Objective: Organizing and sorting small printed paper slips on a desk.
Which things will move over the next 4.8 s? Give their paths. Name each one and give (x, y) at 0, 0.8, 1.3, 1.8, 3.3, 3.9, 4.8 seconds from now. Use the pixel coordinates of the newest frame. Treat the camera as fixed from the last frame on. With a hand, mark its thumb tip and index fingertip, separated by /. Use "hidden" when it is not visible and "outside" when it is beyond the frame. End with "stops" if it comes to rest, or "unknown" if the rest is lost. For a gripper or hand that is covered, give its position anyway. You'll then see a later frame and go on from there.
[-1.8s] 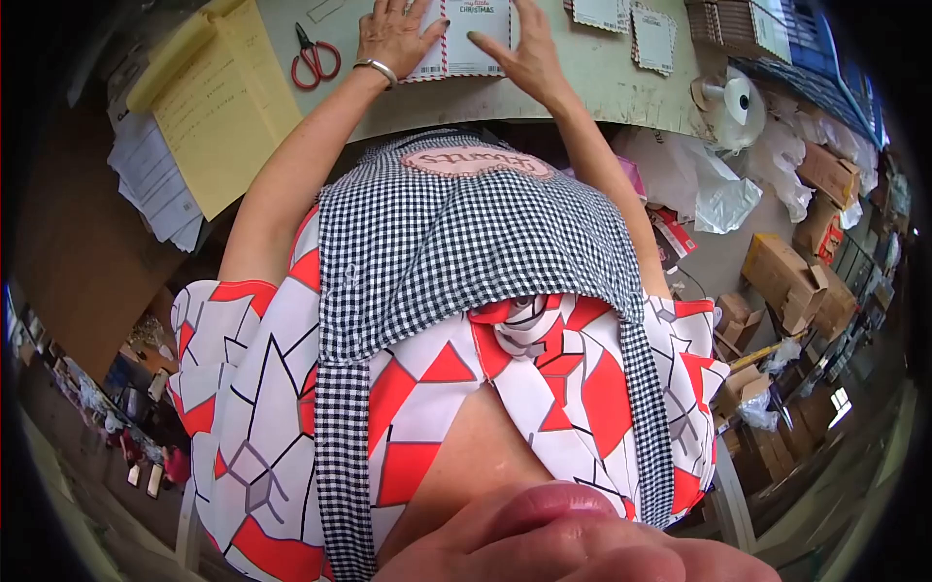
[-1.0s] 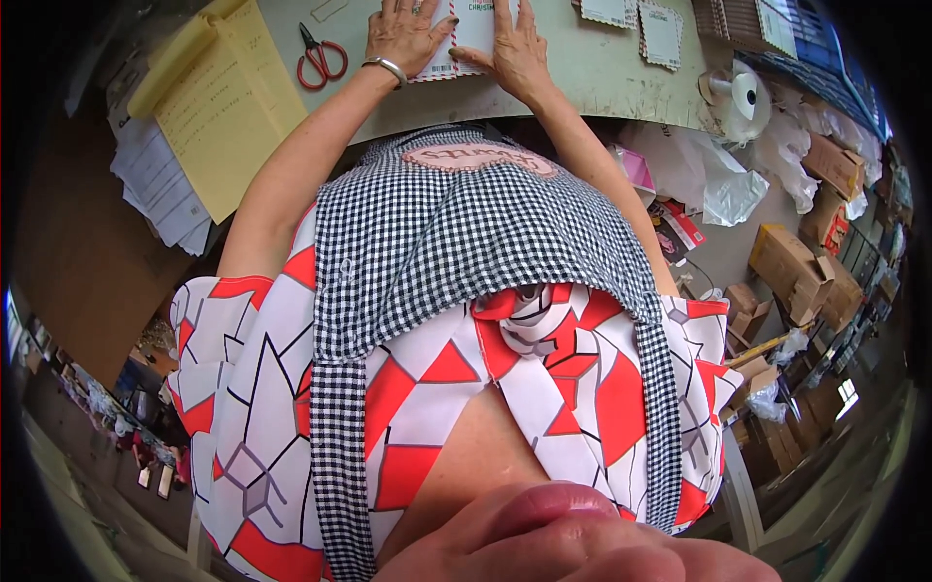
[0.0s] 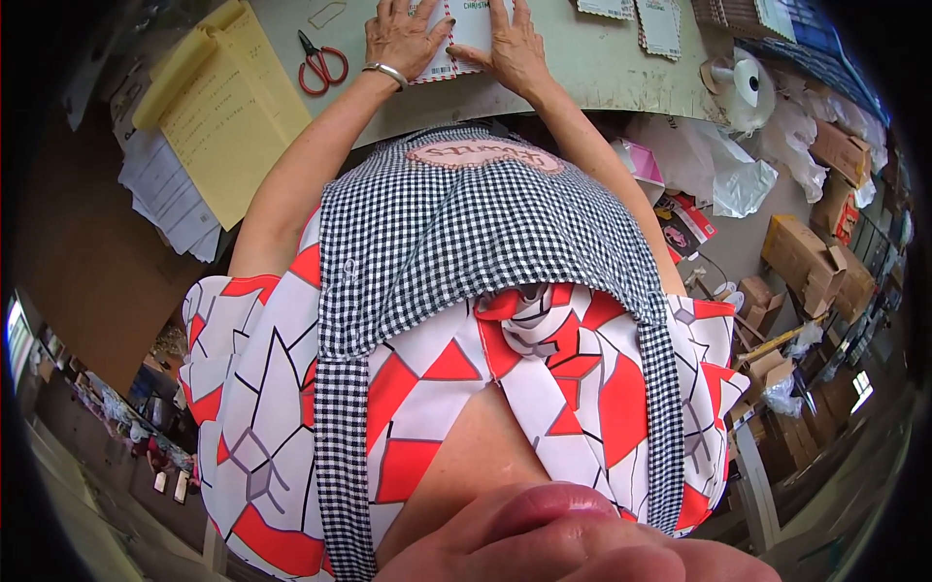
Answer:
stack of Christmas paper slips: (422, 42) (424, 43) (421, 48) (417, 50) (406, 50) (402, 52) (432, 50)
right hand: (454, 53)/outside (453, 53)/outside (445, 72)/outside (446, 71)/(493, 0) (578, 28)/(608, 19) (639, 29)/(662, 20) (466, 59)/(504, 34)

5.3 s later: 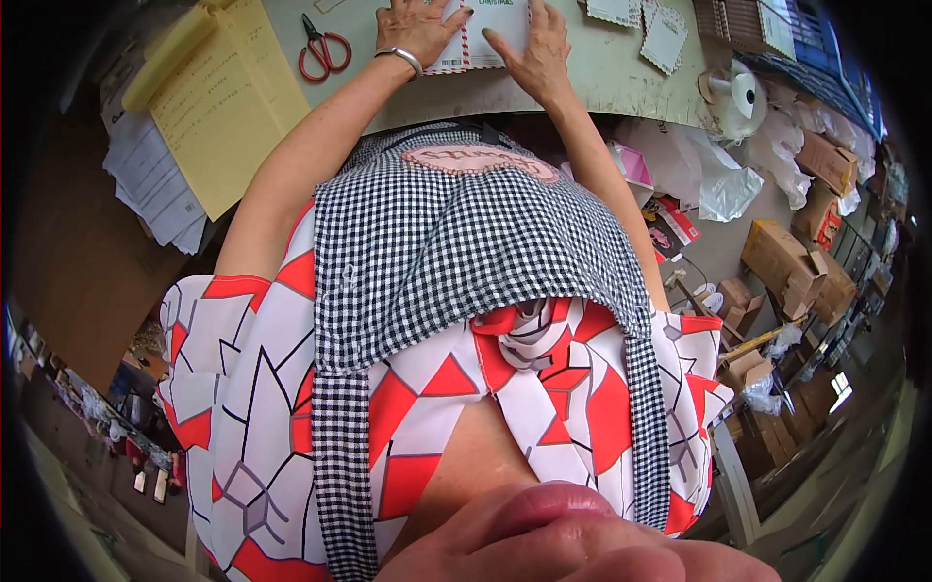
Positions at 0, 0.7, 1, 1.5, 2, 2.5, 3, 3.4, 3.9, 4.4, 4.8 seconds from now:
stack of Christmas paper slips: (498, 29) (480, 29) (476, 30) (479, 32) (482, 34) (484, 32) (480, 32) (477, 32) (486, 29) stops
stack of Christmas paper slips: (438, 35) (422, 36) (419, 38) (424, 39) (426, 38) (428, 37) (426, 37) (424, 38) (431, 34) stops
left hand: (465, 16)/outside (451, 18)/outside (447, 20)/outside (445, 12)/outside unknown
right hand: (486, 34)/outside (453, 52)/outside (448, 52)/outside unknown

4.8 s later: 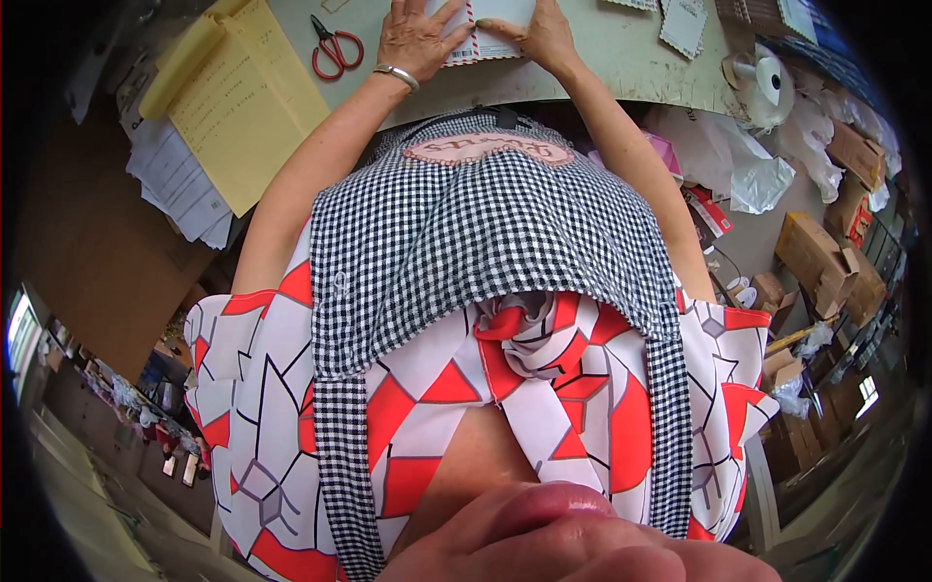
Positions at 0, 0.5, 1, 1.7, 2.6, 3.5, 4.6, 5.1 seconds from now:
stack of Christmas paper slips: (504, 23) (505, 28) (510, 27) (516, 27) (533, 32) (559, 37) (568, 37) (545, 29)
stack of Christmas paper slips: (449, 29) (452, 33) (457, 35) (462, 30) (482, 34) (510, 36) (512, 35) (476, 26)
left hand: (464, 31)/outside (480, 34)/outside (482, 40)/outside (486, 37)/outside (508, 37)/outside (528, 32)/outside (535, 41)/(529, 5) (512, 43)/(509, 1)

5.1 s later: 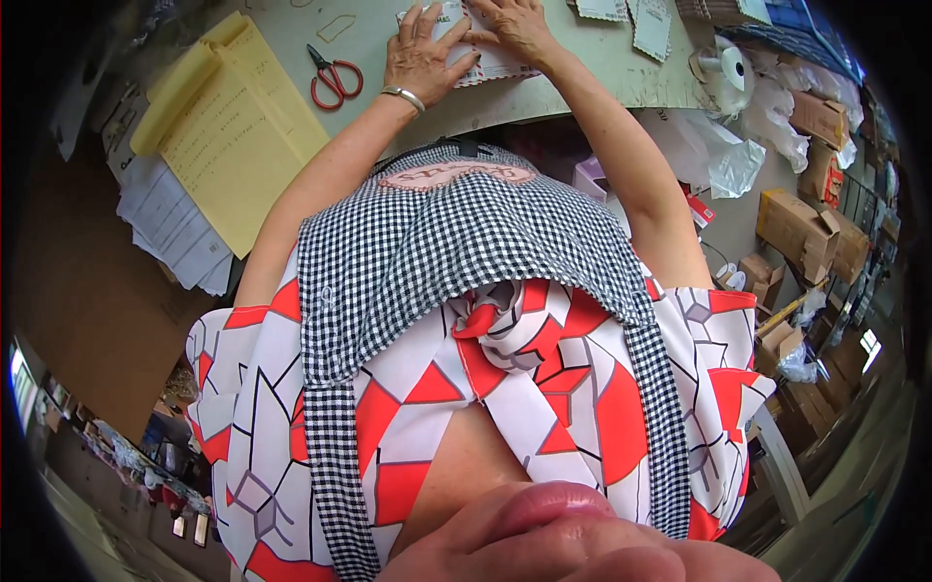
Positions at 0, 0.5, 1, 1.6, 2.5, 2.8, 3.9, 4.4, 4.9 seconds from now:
stack of Christmas paper slips: (504, 44) (492, 60) (462, 48) (444, 47) (450, 32) stops
stack of Christmas paper slips: (441, 47) (441, 57) (409, 44) (393, 47) stops
left hand: (476, 59)/(470, 20) (467, 73)/(461, 32) (429, 64)/(426, 22) (420, 66)/(415, 25) unknown
right hand: (463, 37)/outside (450, 54)/(452, 10) (412, 49)/(423, 6) (402, 51)/(416, 10) (393, 35)/outside (401, 34)/outside (427, 46)/outside (426, 42)/outside (425, 40)/outside

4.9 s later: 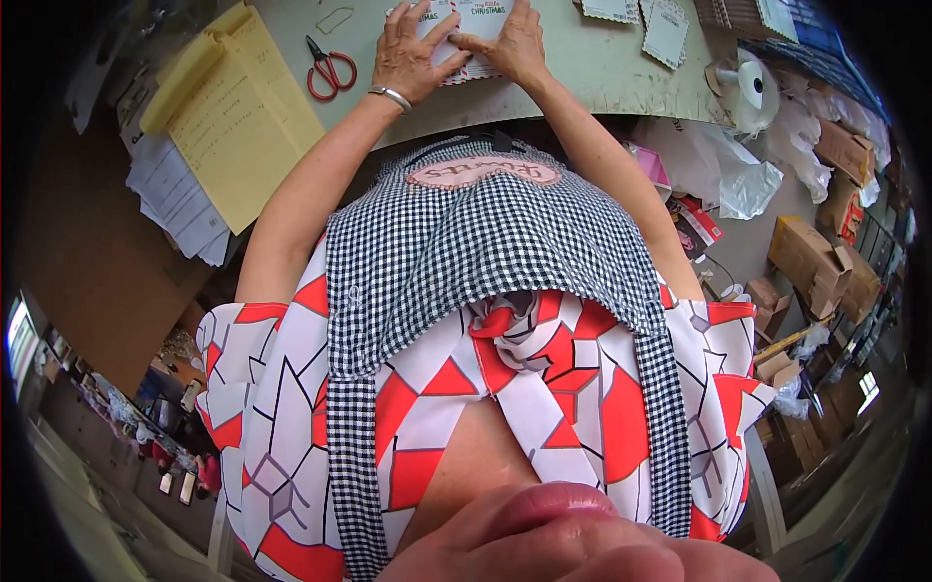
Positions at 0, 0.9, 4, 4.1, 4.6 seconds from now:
stack of Christmas paper slips: (486, 33) (492, 57) (498, 67) (509, 56) outside
stack of Christmas paper slips: (430, 39) (568, 65) stops
left hand: (462, 57)/(451, 18) (438, 47)/(374, 11) (393, 65)/(448, 20) (437, 48)/(475, 17) outside
right hand: (457, 39)/outside (470, 43)/(482, 25) outside (754, 48)/outside (531, 66)/(520, 21)

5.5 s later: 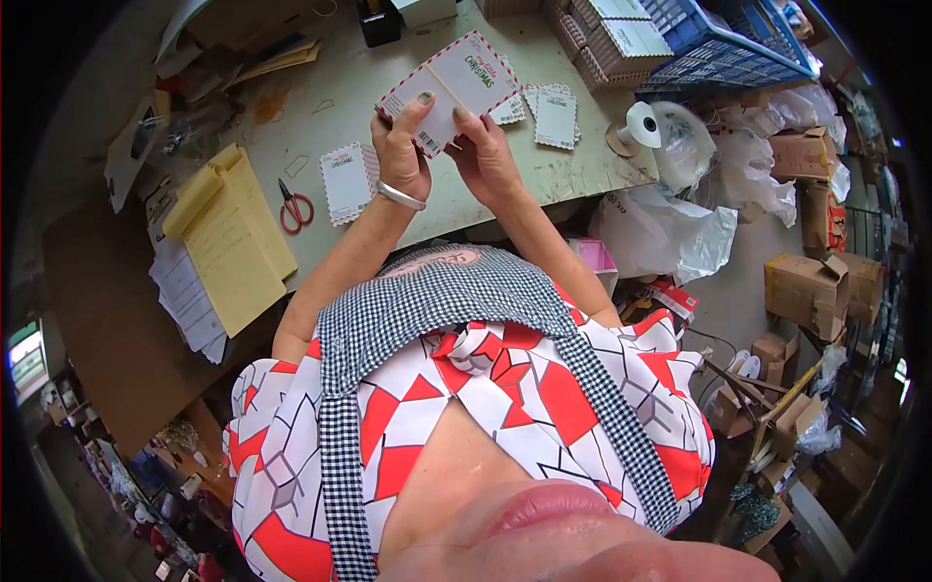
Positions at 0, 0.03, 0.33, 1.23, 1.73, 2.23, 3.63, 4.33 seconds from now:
stack of Christmas paper slips: (447, 93) (448, 93) (445, 89) outside outside outside hidden hidden
pink and white cardboard box: (593, 262) (593, 262) (593, 262) hidden hidden hidden (583, 258) (578, 279)
left hand: (424, 100)/(410, 91) (424, 100)/(410, 92) (422, 95)/(411, 88) (263, 204)/(266, 203) (271, 204)/(280, 203) (271, 209)/(279, 205) (575, 333)/(584, 320) (500, 192)/(512, 142)
right hand: (469, 106)/(457, 99) (473, 101)/(462, 95) (482, 88)/(459, 85) outside outside outside (690, 306)/(687, 305) (572, 280)/(576, 281)

